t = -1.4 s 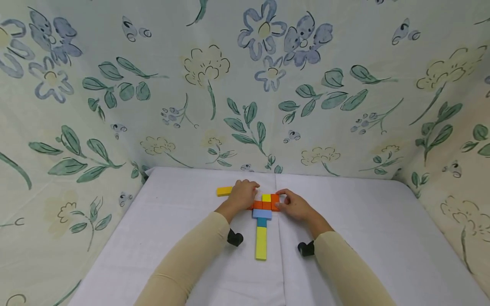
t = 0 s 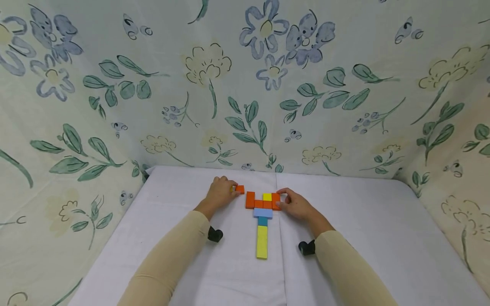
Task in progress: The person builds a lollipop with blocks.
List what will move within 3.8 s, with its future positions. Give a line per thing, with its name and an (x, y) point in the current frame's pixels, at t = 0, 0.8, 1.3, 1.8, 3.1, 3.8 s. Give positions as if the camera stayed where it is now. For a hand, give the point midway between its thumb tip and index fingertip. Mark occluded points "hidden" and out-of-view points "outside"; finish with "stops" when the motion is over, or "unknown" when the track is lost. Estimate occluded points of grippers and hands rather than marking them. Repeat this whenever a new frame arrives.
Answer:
small orange cube block: (240, 190) (246, 188) (255, 190) (259, 193) stops
left hand: (242, 190) (248, 189) (258, 191) (262, 194) (255, 196) (228, 190)

